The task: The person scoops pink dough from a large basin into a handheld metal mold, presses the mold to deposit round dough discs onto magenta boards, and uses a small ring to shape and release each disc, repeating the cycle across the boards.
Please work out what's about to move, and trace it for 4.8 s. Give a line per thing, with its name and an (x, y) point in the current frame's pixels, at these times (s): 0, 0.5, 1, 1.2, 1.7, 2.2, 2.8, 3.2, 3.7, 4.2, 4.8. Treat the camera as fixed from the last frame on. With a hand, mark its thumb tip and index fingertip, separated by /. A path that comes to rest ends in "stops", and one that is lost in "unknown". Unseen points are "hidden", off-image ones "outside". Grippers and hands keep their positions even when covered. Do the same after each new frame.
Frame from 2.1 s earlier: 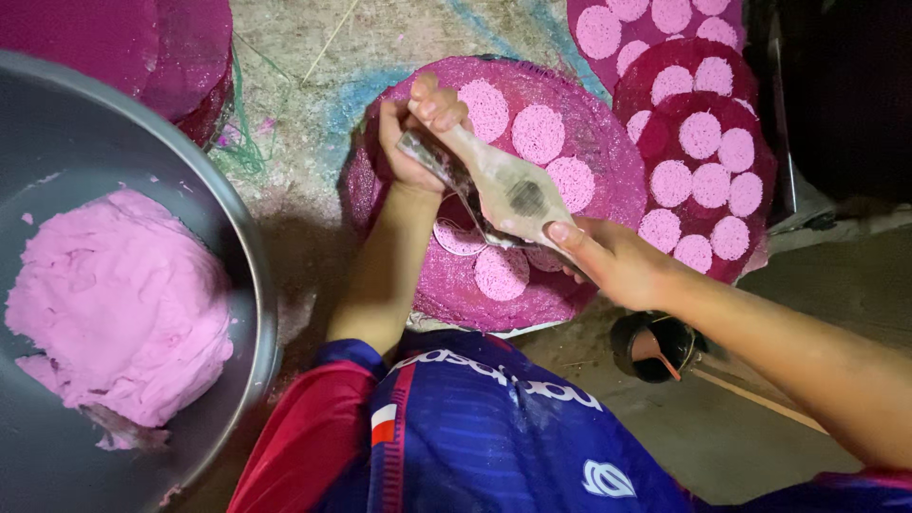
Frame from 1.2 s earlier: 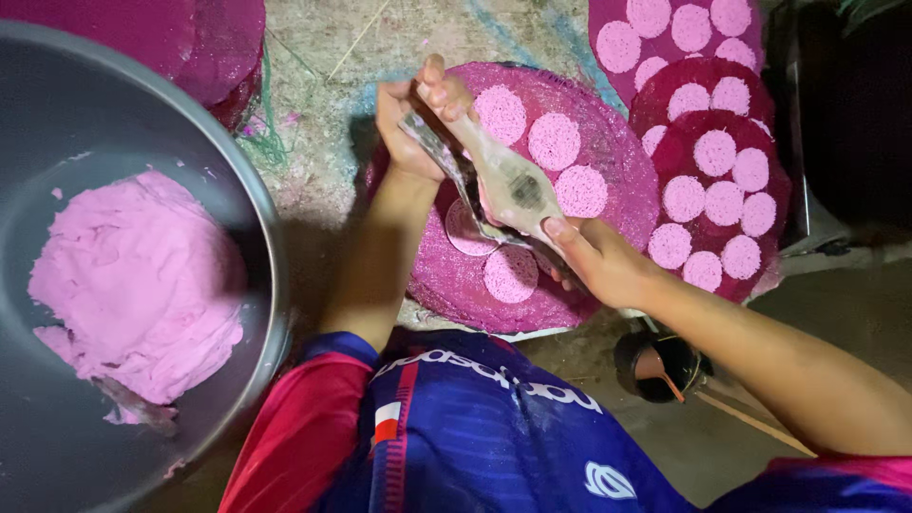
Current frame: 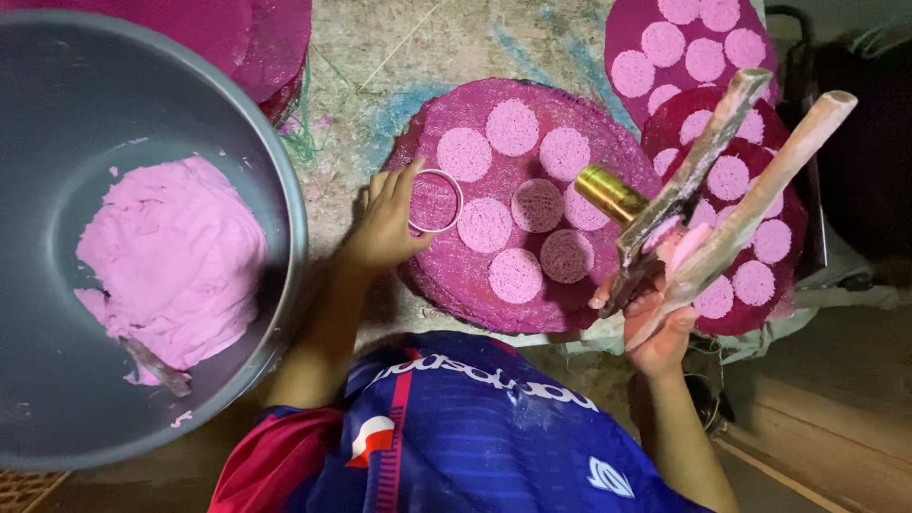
hinged dough press with brass nozzle: (691, 221) (565, 191) (439, 162) (442, 170) (431, 154) (437, 147) (480, 145) (555, 116) (263, 80) (277, 121) (277, 121)
small white ring: (433, 201) (428, 198) (428, 198) (428, 198) (428, 198) (428, 198) (428, 195) (393, 212) (333, 323) (318, 352) hidden
left hand: (434, 237)/(417, 156) (433, 188)/(425, 123) (285, 82)/(328, 101) (312, 101)/(341, 120) (297, 78)/(325, 100) (313, 81)/(342, 99) (424, 197)/(406, 139) (415, 248)/(349, 176) (327, 367)/(293, 311) (329, 337)/(335, 305) (428, 161)/(419, 135)
right hand: (699, 315)/(630, 257) (578, 251)/(556, 271) (486, 179)/(497, 211) (483, 184)/(502, 220) (464, 177)/(476, 178) (479, 160)/(494, 173) (528, 195)/(510, 190) (564, 192)/(526, 194) (277, 128)/(292, 114) (489, 181)/(494, 162) (609, 238)/(631, 231)

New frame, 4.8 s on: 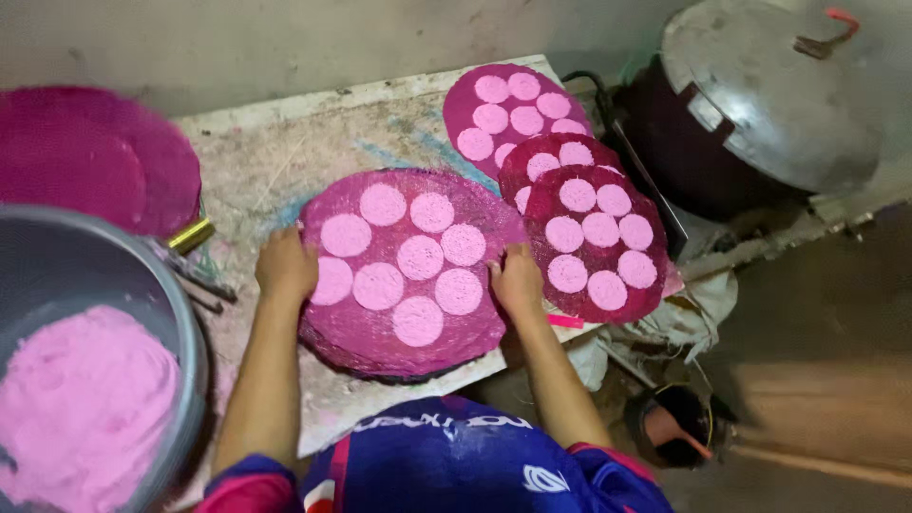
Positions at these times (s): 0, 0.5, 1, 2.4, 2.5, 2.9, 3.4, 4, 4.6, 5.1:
hinged dough press with brass nozzle: (185, 259) (185, 259) (185, 259) (185, 259) (185, 259) (185, 259) (185, 259) (185, 259) (213, 162) (367, 312)
small white ring: hidden hidden (298, 375) hidden hidden hidden hidden (278, 376) (311, 365) (359, 284)
round magenta mesh mat with nine dough discs: (406, 271) (406, 259) (418, 238) (456, 127) stops
round magenta mesh mat: hidden hidden (415, 257) (415, 257) (415, 257) (406, 264) (407, 259) (394, 241) stops
left hand: (314, 243)/(302, 225) (317, 227)/(308, 218) (336, 187)/(330, 187) (416, 150)/(401, 153) (414, 151)/(400, 156) (404, 153)/(388, 147) (320, 243)/(282, 222) (283, 365)/(257, 342) (284, 409)/(281, 399) (375, 361)/(343, 309)
right hand: (492, 261)/(508, 250) (487, 240)/(489, 232) (509, 188)/(500, 176) (487, 181)/(486, 173) (485, 181)/(484, 177) (490, 180)/(484, 174) (515, 210)/(508, 202) (250, 249)/(235, 221) (209, 190)/(232, 149) (443, 352)/(434, 326)

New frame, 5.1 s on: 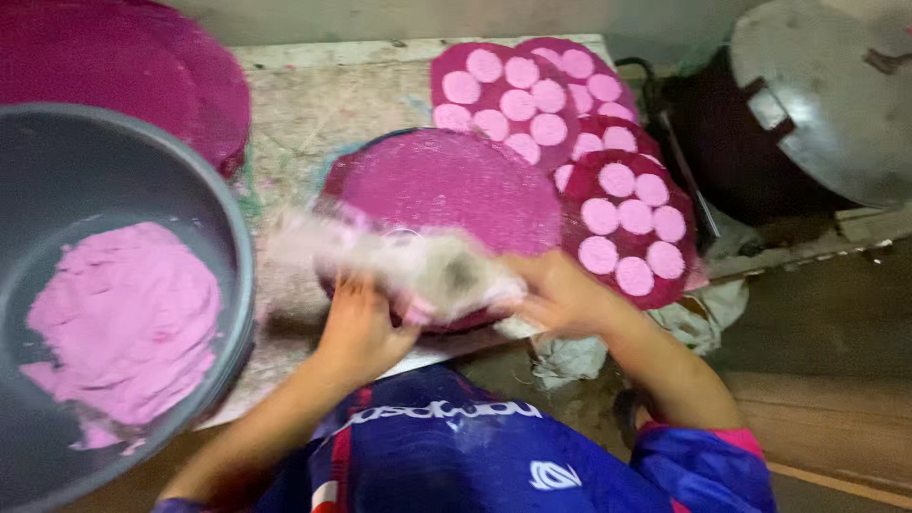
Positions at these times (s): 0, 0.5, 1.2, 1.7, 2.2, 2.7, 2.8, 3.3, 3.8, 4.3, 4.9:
hinged dough press with brass nozzle: (420, 268) (424, 445) outside outside outside outside outside outside outside outside outside
flat dough knife: hidden hidden hidden (96, 341) (142, 353) (197, 367) (180, 359) (18, 359) outside outside outside
left hand: (424, 315)/(402, 261) (367, 453)/(395, 420) outside/(24, 374) outside outside outside outside (0, 364)/outside outside outside outside
right hand: (497, 313)/(488, 288) (473, 469)/(471, 419) (36, 220)/outside (129, 372)/(143, 366) (106, 310)/(98, 301) (174, 367)/(170, 363) (127, 361)/(123, 355) outside outside outside outside

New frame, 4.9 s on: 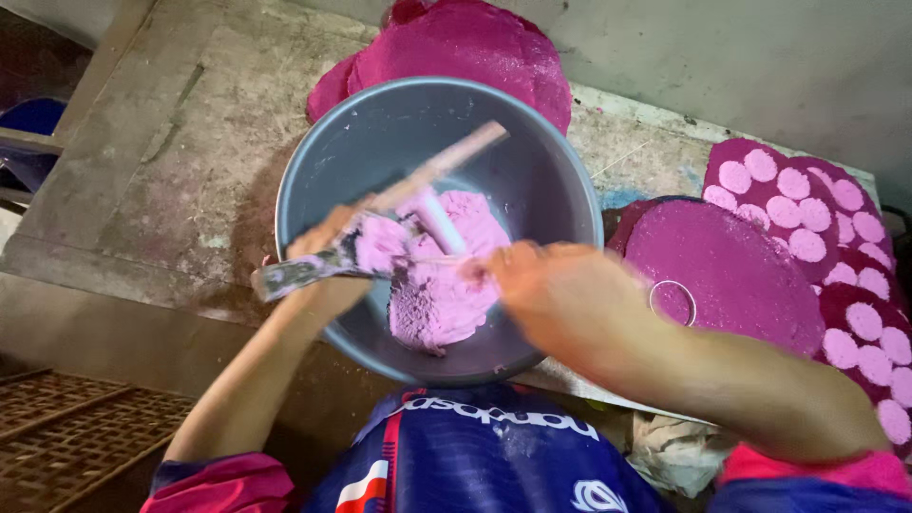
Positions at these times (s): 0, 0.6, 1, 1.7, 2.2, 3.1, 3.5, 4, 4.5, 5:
hinged dough press with brass nozzle: (373, 239) (375, 234) (349, 178) (292, 139) (533, 301) (823, 370) (830, 347) (738, 288) (730, 289) (710, 279)
flat dough knife: (442, 262) (430, 255) (409, 243) (395, 274) (384, 291) (362, 323) stops
left hand: (383, 251)/(375, 204) (389, 245)/(381, 199) (365, 199)/(335, 149) (323, 188)/(316, 168) (535, 307)/(535, 307) (769, 296)/(785, 246) (762, 277)/(783, 261) (657, 221)/(672, 214) (652, 218)/(664, 227) (638, 200)/(654, 209)
right hand: (525, 292)/(492, 271) (498, 282)/(481, 260) (438, 272)/(433, 236) (442, 299)/(425, 265) (655, 309)/(637, 239) (889, 415)/(776, 415) outside/(815, 392) (800, 318)/(768, 367) (785, 319)/(772, 360) (757, 312)/(738, 344)

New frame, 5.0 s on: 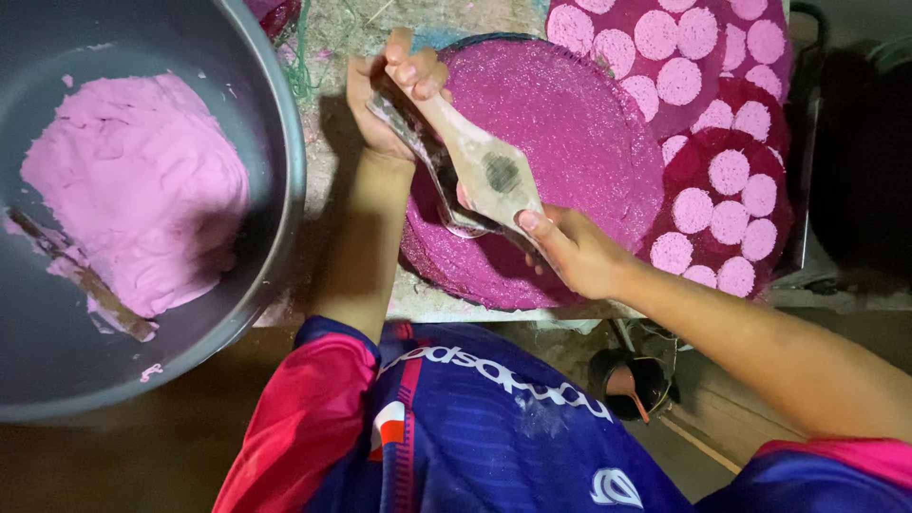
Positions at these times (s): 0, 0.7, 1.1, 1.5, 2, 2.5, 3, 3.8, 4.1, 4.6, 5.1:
hinged dough press with brass nozzle: (477, 171) (498, 156) (611, 192) (674, 231) (680, 259) (657, 250) (615, 226) (459, 170) (486, 163) (468, 170) (479, 147)
small white ring: (467, 212) (467, 212) (468, 208) (481, 183) (466, 142) (457, 200) stops
round magenta mesh mat: (530, 171) (530, 171) (530, 171) (530, 171) (530, 171) (526, 200) (523, 191) stops
left hand: (366, 55)/(388, 69) (393, 46)/(414, 56) (459, 239)/(455, 157) (466, 213)/(457, 106) (444, 117)/(438, 116) (418, 198)/(408, 147) (448, 236)/(455, 209) (329, 76)/(361, 103) (377, 67)/(400, 95) (361, 69)/(386, 96) (366, 48)/(393, 75)
right hand: (527, 214)/(524, 247) (541, 204)/(541, 227) (640, 289)/(592, 215) (676, 329)/(625, 266) (671, 346)/(626, 275) (657, 326)/(609, 269) (634, 304)/(584, 261) (507, 206)/(520, 238) (528, 199)/(547, 210) (513, 198)/(529, 238) (515, 182)/(530, 195)

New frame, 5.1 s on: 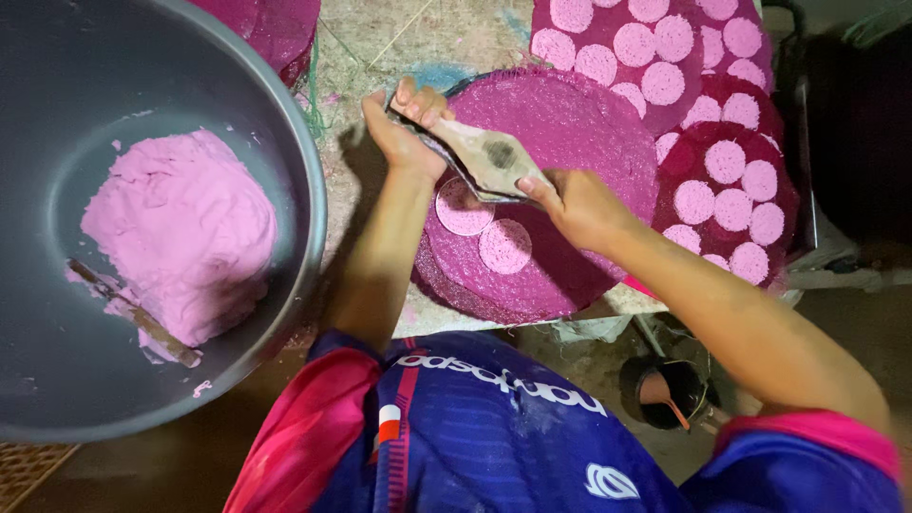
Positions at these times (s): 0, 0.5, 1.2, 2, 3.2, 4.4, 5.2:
hinged dough press with brass nozzle: (482, 157) (580, 135) (549, 276) (320, 327) outside outside outside
small white ring: (465, 205) (466, 207) (482, 120) stops
flat dough knife: (135, 313) (135, 313) (135, 313) hidden (111, 258) (15, 260) (71, 277)
left hand: (373, 81)/(398, 101) (462, 240)/(455, 158) (563, 352)/(621, 255) (298, 351)/(316, 319) outside (2, 289)/outside outside
right hand: (518, 184)/(535, 197) (616, 215)/(574, 206) (598, 334)/(634, 309) (620, 373)/(630, 350) (132, 258)/(134, 258) (52, 269)/(70, 244) (132, 299)/(119, 277)

